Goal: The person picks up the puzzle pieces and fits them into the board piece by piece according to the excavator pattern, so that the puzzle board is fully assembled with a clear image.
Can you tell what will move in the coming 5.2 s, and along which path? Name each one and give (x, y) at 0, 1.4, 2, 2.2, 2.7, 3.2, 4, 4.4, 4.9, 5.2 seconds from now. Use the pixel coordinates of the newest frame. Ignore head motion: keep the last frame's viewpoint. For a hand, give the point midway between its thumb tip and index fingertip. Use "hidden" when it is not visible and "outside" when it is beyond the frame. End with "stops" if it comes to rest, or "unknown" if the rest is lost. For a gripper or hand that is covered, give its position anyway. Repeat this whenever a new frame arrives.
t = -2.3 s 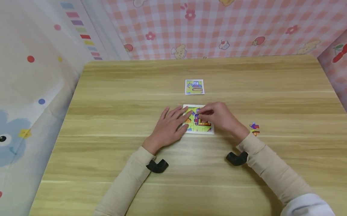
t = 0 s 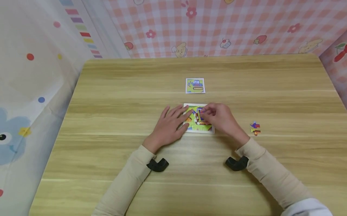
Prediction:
right hand: (199, 114) (197, 116) (196, 115) (196, 118) (195, 120) (197, 121) (230, 113) (246, 111) (233, 114) (204, 117)

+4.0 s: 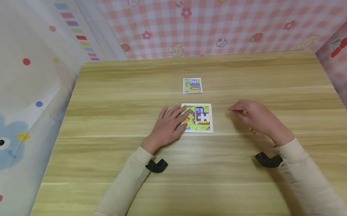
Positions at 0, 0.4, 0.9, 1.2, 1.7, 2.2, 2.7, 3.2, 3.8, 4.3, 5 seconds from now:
puzzle piece with red, blue and yellow stripes: (194, 117) (194, 117) (194, 117) (194, 117) (196, 116) (201, 111) (231, 108) stops
green puzzle piece with blue and red patch: (253, 130) (253, 130) (253, 130) (253, 130) (253, 130) (253, 130) (253, 130) (253, 130) (257, 123) (223, 114) (197, 114)
right hand: (228, 112) (244, 110) (230, 113) (201, 116) (197, 115) (202, 112) (231, 106) (250, 123) (249, 124) (221, 113) (196, 113)

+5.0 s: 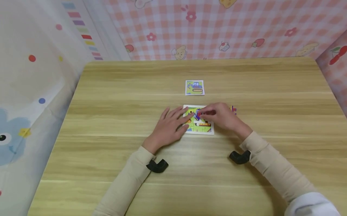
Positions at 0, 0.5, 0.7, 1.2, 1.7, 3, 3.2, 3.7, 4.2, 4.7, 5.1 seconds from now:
green puzzle piece with blue and red patch: (199, 116) (198, 116) (198, 117) (198, 118) (200, 115) (203, 111) (202, 112) (203, 112) (204, 112) (206, 110) (202, 112)
right hand: (197, 115) (196, 116) (196, 116) (197, 117) (199, 115) (203, 110) (201, 110) (203, 109) (204, 111) (203, 109) (202, 112)

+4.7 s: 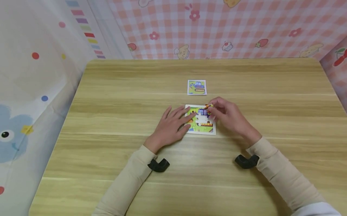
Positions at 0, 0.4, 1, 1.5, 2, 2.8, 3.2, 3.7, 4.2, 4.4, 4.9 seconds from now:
green puzzle piece with blue and red patch: (209, 110) (204, 112) (203, 118) (202, 115) (201, 118) stops
right hand: (205, 109) (204, 112) (203, 114) (201, 109) (199, 112) (200, 113) (200, 115) (198, 114) (196, 118) stops

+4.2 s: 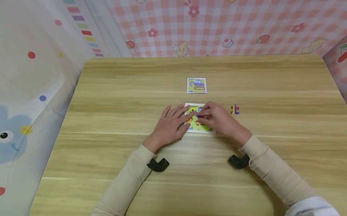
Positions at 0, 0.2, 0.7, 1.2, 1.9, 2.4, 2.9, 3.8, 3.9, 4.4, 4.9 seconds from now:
right hand: (196, 117) (195, 119) (196, 119) (196, 117) (195, 117) (196, 117) (195, 118) (199, 122) (199, 122) (200, 118) (227, 109)

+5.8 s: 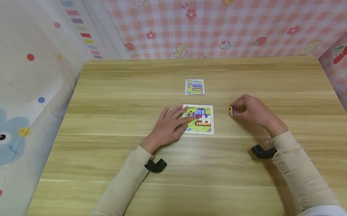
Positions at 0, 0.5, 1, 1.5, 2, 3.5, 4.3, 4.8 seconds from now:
puzzle piece with red, blue and yellow stripes: (232, 110) (235, 108) (226, 110) (216, 114) (208, 116) (203, 116) stops
right hand: (227, 111) (229, 111) (223, 108) (212, 110) (205, 113) (203, 115) stops

